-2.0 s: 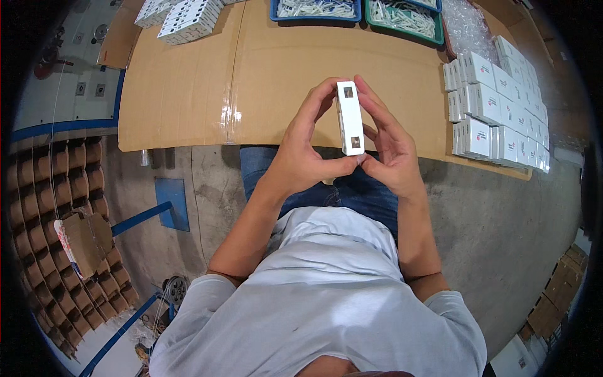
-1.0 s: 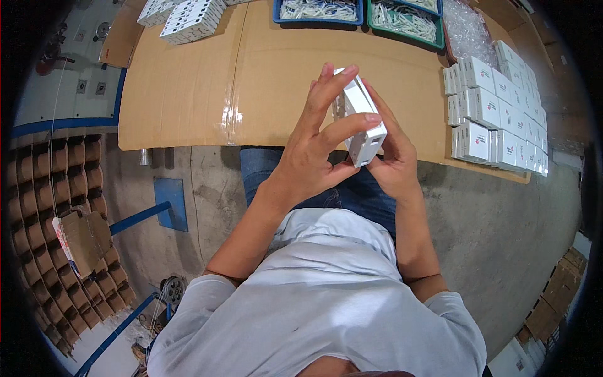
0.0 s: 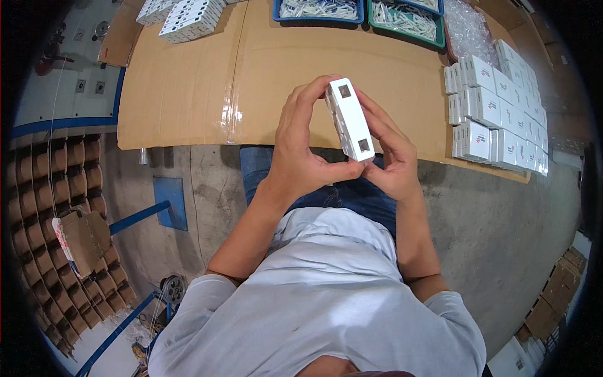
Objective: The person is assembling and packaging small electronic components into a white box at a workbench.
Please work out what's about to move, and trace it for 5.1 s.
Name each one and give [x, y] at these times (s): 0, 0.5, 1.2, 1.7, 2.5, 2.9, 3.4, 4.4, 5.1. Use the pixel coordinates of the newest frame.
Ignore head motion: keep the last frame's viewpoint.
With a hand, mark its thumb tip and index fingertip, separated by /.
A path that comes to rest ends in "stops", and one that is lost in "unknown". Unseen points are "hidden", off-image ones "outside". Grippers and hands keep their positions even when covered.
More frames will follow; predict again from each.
white square plastic housing base: [350, 121] [335, 118] [324, 136] [338, 130] [331, 136] [347, 116] [343, 127] [342, 126] [340, 120]
white square cover with logo: [363, 118] [354, 142] [334, 114] [345, 116] [341, 121] [352, 104] [349, 115] [350, 118] [350, 123]
left hand: [360, 157]/[333, 80] [351, 127]/[322, 88] [288, 89]/[346, 107] [308, 100]/[363, 111] [314, 104]/[363, 116] [314, 104]/[377, 123] [305, 95]/[360, 115] [320, 100]/[356, 115] [351, 127]/[326, 81]
right hand: [357, 161]/[354, 108] [350, 168]/[351, 110] [339, 164]/[343, 113] [353, 151]/[354, 111] [349, 159]/[352, 117] [357, 136]/[359, 112] [367, 158]/[352, 103] [380, 141]/[351, 104] [342, 152]/[349, 98]

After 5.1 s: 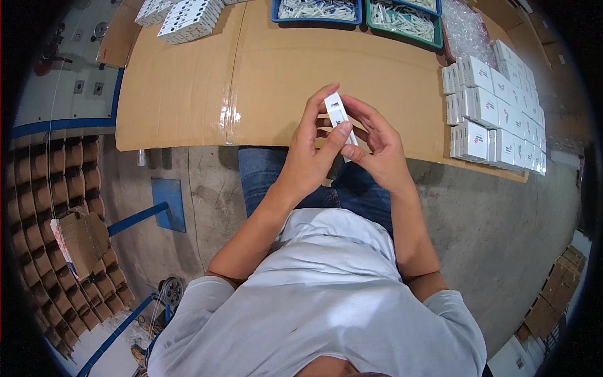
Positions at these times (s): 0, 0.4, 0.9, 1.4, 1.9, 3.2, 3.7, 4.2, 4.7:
white square plastic housing base: [339, 121] [342, 124] [331, 137] [328, 140] [327, 144] [358, 132] [348, 128] stops
white square cover with logo: [349, 123] [353, 126] [342, 131] [340, 132] [339, 131] [370, 122] [363, 144] [357, 143] [360, 137]
left hand: [350, 127]/[325, 82] [348, 128]/[335, 89] [344, 172]/[330, 100] [322, 147]/[325, 106] [322, 155]/[323, 110] [358, 178]/[333, 94] [340, 116]/[361, 118] [340, 120]/[361, 124] [345, 125]/[365, 129]
right hand: [341, 153]/[348, 99] [347, 145]/[352, 93] [328, 139]/[334, 104] [327, 141]/[324, 115] [334, 140]/[325, 112] [370, 140]/[357, 96] [342, 172]/[348, 100] [342, 162]/[342, 105] [366, 154]/[353, 108]

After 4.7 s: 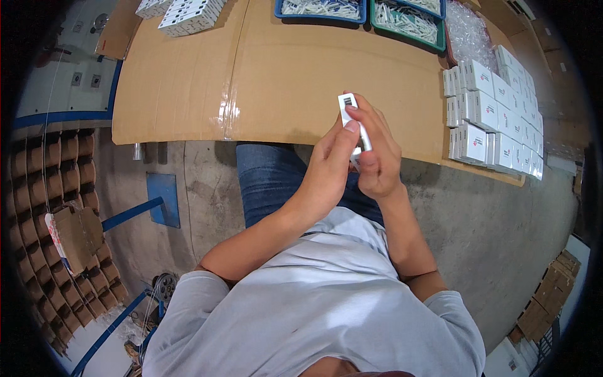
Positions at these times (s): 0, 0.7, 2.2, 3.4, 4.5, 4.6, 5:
white square plastic housing base: [351, 126] [333, 128] [320, 84] stops
white square cover with logo: [364, 135] [388, 116] [379, 91] stops
small clear plastic bag: hidden hidden hidden hidden [492, 50] [494, 51] [463, 75]
left hand: [348, 123]/[368, 128] [316, 108]/[347, 120] [332, 105]/[300, 74] [327, 109]/[295, 77] [328, 109]/[295, 75] [329, 109]/[295, 74] [319, 99]/[310, 84]
right hand: [370, 153]/[357, 106] [388, 111]/[383, 86] [371, 106]/[387, 96] [444, 69]/[447, 62] [497, 56]/[495, 52] [501, 58]/[499, 54] [468, 90]/[467, 76]

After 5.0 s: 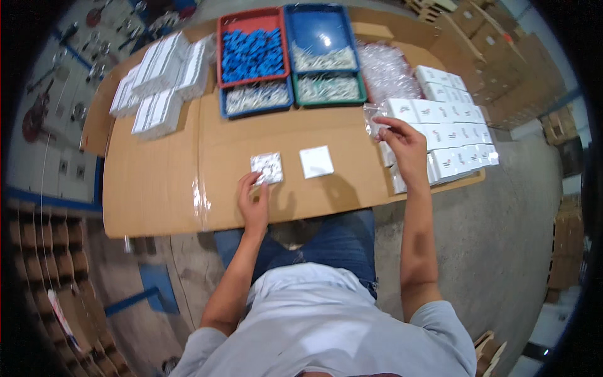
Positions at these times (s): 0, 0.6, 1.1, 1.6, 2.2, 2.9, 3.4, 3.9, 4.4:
small clear plastic bag: [375, 121] [290, 188] [292, 194] [294, 216] [293, 216] [292, 211] [287, 207] [290, 211] [286, 213]
left hand: [269, 183]/[259, 172] [279, 180]/[287, 176] [291, 194]/[293, 188] [296, 200]/[303, 201] [291, 198]/[303, 208] [287, 197]/[291, 200] [282, 195]/[281, 195] [296, 216]/[293, 201] [294, 220]/[287, 196]
right hand: [383, 131]/[379, 120] [299, 197]/[306, 186] [302, 198]/[297, 188] [304, 211]/[306, 201] [305, 211]/[305, 206] [305, 212]/[304, 208] [302, 210]/[294, 200] [302, 208]/[294, 203] [316, 191]/[310, 186]

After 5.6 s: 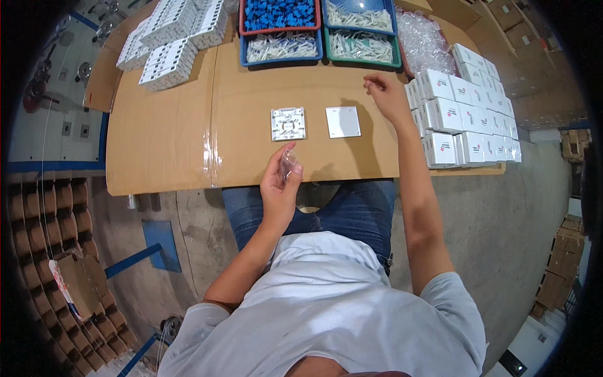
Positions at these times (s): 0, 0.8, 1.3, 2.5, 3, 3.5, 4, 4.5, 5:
small clear plastic bag: [287, 165] [294, 168] [294, 165] [296, 168] [295, 165] [294, 165] [299, 167] stops
left hand: [299, 166]/[292, 145] [308, 169]/[301, 148] [305, 166]/[303, 150] [308, 169]/[304, 153] [308, 164]/[304, 148] [307, 166]/[304, 150] [313, 168]/[310, 151] [313, 171]/[310, 155] [314, 171]/[304, 150]
right hand: [367, 84]/[365, 81] [364, 56]/[363, 50] [365, 57]/[366, 54] [357, 50]/[361, 50] [360, 50]/[363, 51] [359, 53]/[360, 52] [358, 53]/[361, 51] [358, 51]/[359, 50] [370, 48]/[372, 45]

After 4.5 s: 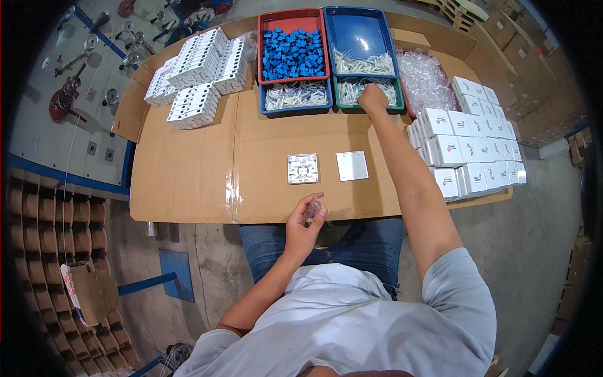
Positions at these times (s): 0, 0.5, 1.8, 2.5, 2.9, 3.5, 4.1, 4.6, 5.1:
small white plastic wall plug: hidden [377, 93] [320, 206] [320, 207] hidden hidden hidden hidden hidden
left hand: [325, 210]/[322, 196] [325, 210]/[317, 192] [327, 215]/[319, 196] [330, 217]/[323, 198] [329, 216]/[320, 198] [325, 221]/[318, 204] [317, 216]/[312, 199] stops
right hand: [366, 96]/[367, 94] [375, 93]/[377, 90] [324, 215]/[318, 210] [325, 211]/[322, 213] [328, 191]/[323, 194] [317, 95]/[314, 92] [309, 96]/[303, 89] [315, 87]/[316, 85] [318, 83]/[319, 81]

